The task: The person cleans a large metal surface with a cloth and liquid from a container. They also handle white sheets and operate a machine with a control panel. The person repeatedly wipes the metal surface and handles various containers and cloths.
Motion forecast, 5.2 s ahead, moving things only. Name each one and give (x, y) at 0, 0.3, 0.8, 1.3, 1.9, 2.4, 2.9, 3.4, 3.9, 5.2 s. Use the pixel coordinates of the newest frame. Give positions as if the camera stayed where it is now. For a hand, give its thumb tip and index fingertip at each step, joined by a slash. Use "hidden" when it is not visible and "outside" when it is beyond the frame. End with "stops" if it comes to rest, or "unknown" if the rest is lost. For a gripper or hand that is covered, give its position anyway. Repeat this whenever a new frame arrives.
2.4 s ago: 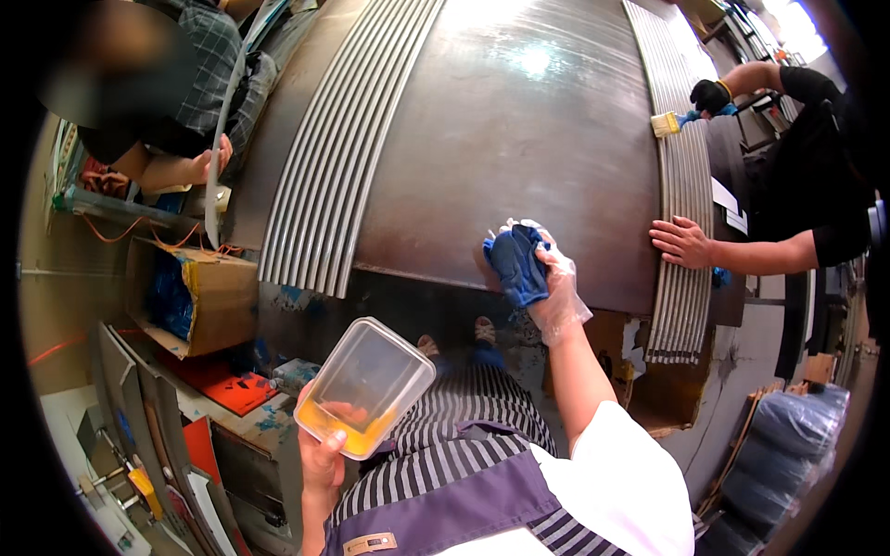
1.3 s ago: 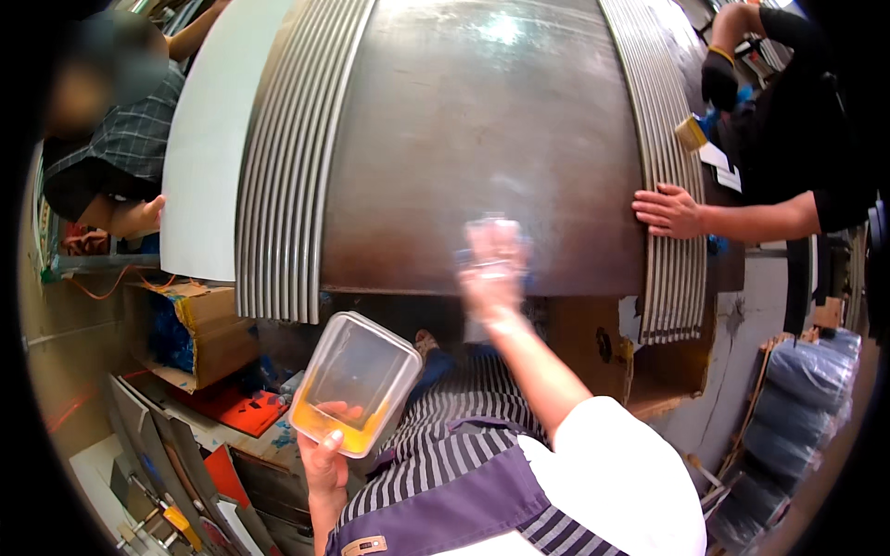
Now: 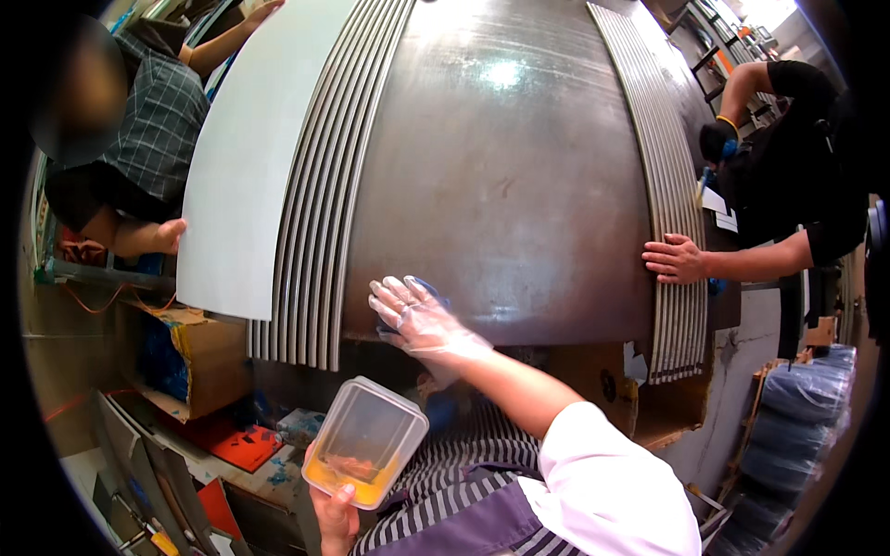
clear plastic container: (364, 442) (379, 429) (393, 403) (432, 384) (529, 331) (547, 303) (537, 285) (530, 299) (530, 314) (555, 291)
blue cloth: (412, 309) (550, 186) (450, 173) (618, 255) (610, 331) (620, 339) (600, 379) (575, 409) (585, 414) (617, 287)
left hand: (350, 489)/(321, 446) (360, 475)/(337, 438) (387, 450)/(360, 415) (417, 429)/(396, 390) (508, 368)/(479, 316) (525, 328)/(503, 283) (513, 315)/(503, 269) (504, 330)/(495, 279) (502, 342)/(487, 298) (544, 318)/(514, 271)
right hand: (395, 323)/(381, 287) (519, 172)/(531, 155) (425, 184)/(429, 162) (595, 252)/(612, 231) (582, 332)/(595, 306) (630, 334)/(631, 320) (620, 361)/(601, 351) (601, 396)/(581, 379) (609, 406)/(593, 385) (584, 290)/(574, 267)

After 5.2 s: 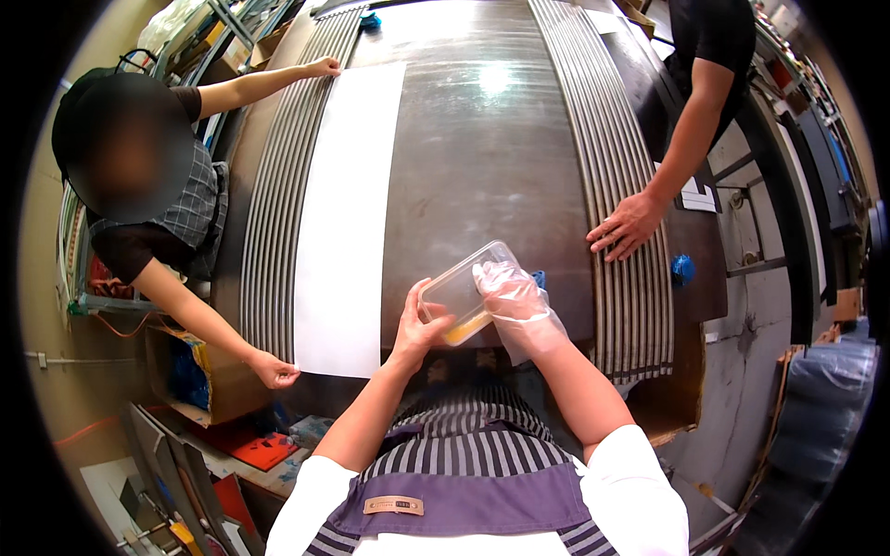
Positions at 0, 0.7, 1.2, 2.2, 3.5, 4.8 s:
clear plastic container: (466, 295) (455, 292) (446, 303) (412, 312) (399, 338) (403, 355)
blue cloth: (528, 286) (552, 281) (550, 255) (552, 230) (547, 244) (560, 254)
left hand: (451, 320)/(430, 280) (436, 321)/(414, 290) (423, 334)/(405, 302) (384, 344)/(370, 311) (372, 366)/(358, 330) (371, 388)/(371, 359)
right hand: (492, 291)/(480, 271) (538, 288)/(559, 264) (532, 268)/(548, 242) (538, 231)/(555, 218) (534, 240)/(557, 226) (545, 255)/(564, 241)

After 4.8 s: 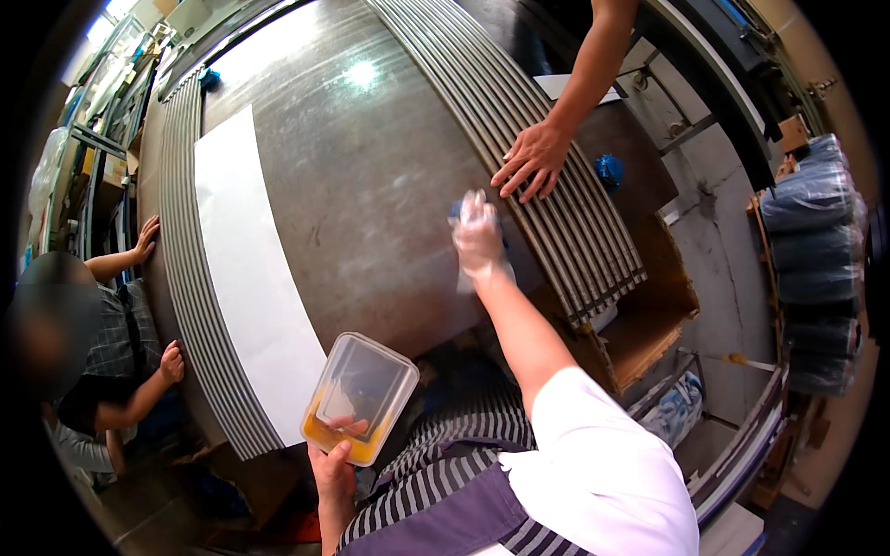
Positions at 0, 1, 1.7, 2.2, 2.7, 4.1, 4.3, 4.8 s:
clear plastic container: (360, 399) (364, 399) (358, 414) (360, 414) (359, 430) (319, 546) (314, 546) (300, 547)
blue cloth: (470, 215) (449, 251) (416, 211) (376, 177) (381, 266) (201, 428) (219, 413) (210, 382)
left hand: (346, 446)/(336, 417) (349, 447)/(338, 418) (355, 460)/(330, 432) (369, 461)/(336, 437) (375, 474)/(338, 455) outside outside outside
right hand: (456, 223)/(467, 200) (434, 268)/(435, 241) (416, 224)/(407, 211) (371, 192)/(360, 185) (401, 270)/(367, 268) (203, 436)/(197, 424) (219, 415)/(207, 403) (216, 394)/(210, 383)

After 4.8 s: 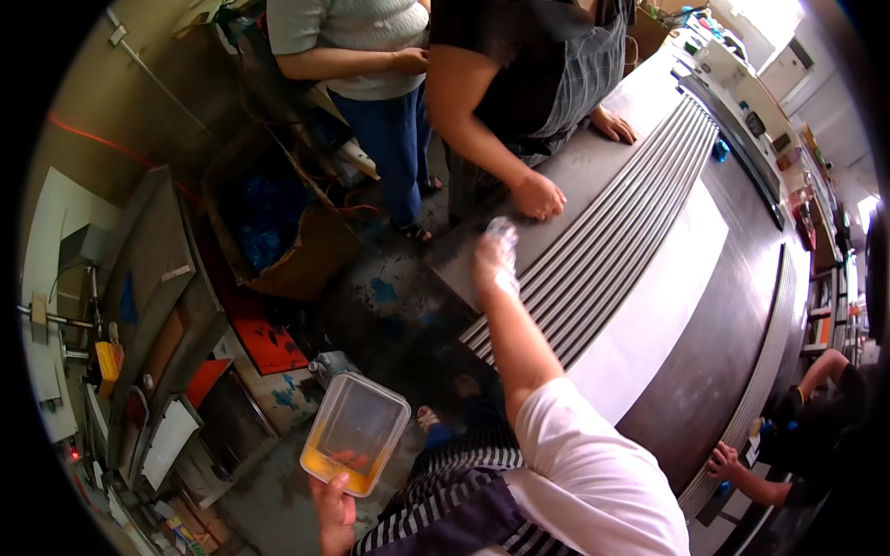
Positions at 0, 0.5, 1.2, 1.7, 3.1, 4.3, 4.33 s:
clear plastic container: (355, 434) (335, 441) (320, 464) (308, 537) (163, 452) (187, 435) (186, 435)
blue cloth: (498, 232) (502, 236) (464, 241) (354, 472) (175, 452) (179, 413) (177, 414)
left hand: (343, 476)/(328, 445) (326, 486)/(310, 456) (324, 507)/(307, 481) outside/(308, 555) (164, 470)/(158, 458) (175, 443)/(174, 439) (175, 443)/(174, 440)
right hand: (485, 244)/(494, 231) (487, 244)/(493, 234) (448, 281)/(452, 267) (339, 474)/(340, 477) (161, 447)/(165, 442) (169, 416)/(175, 400) (171, 418)/(170, 402)

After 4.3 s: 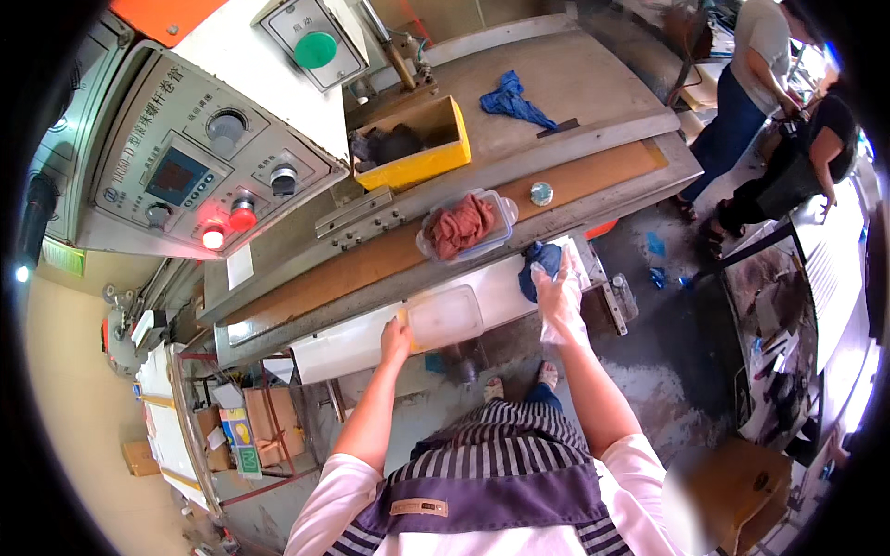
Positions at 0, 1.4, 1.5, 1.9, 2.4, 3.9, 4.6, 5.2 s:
reddish-brown rag: (459, 227) (429, 239) (423, 255) (440, 307) (462, 312) stops
clear plastic lid: (467, 228) (467, 228) (467, 228) (467, 228) (467, 228) (472, 229) (487, 377) (446, 317)
left hand: (407, 327)/(401, 322) (401, 248)/(407, 221) (388, 269)/(395, 240) (421, 314)/(430, 293) (450, 329)/(461, 307) (445, 257)/(444, 247) (447, 375)/(447, 357) (415, 336)/(409, 331)
right hand: (539, 270)/(560, 245) (488, 331)/(492, 329) (489, 329)/(493, 328) (485, 320)/(491, 324) (484, 317)/(491, 322) (535, 325)/(546, 299) (529, 376)/(526, 372) (490, 308)/(497, 315)

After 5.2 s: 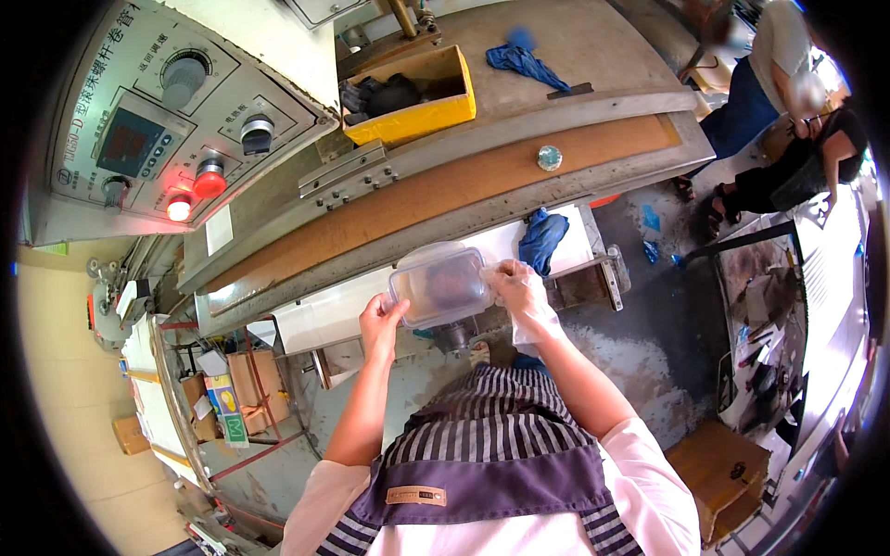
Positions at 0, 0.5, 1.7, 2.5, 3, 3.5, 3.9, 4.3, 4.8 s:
clear plastic container: (444, 291) (444, 291) (439, 284) (445, 281) (471, 276) (451, 280) (485, 273) (510, 254) (469, 254)
reddish-brown rag: (449, 285) (449, 285) (445, 284) (452, 280) (449, 281) (446, 283) (472, 272) (509, 257) (473, 261)
clear plastic lid: (441, 285) (442, 280) (439, 279) (445, 276) (474, 272) (460, 278) (491, 269) (516, 250) (475, 247)
left hand: (406, 303)/(399, 297) (405, 296)/(397, 290) (399, 291)/(389, 288) (437, 320)/(410, 263) (442, 316)/(453, 254) (430, 323)/(430, 255) (454, 329)/(459, 246) (483, 294)/(461, 202) (432, 276)/(430, 267)
right hand: (489, 277)/(495, 284) (478, 270)/(489, 275) (470, 273)/(484, 261) (474, 266)/(484, 271) (475, 266)/(476, 261) (465, 257)/(472, 248) (513, 258)/(515, 248) (561, 243)/(553, 238) (519, 262)/(522, 248)

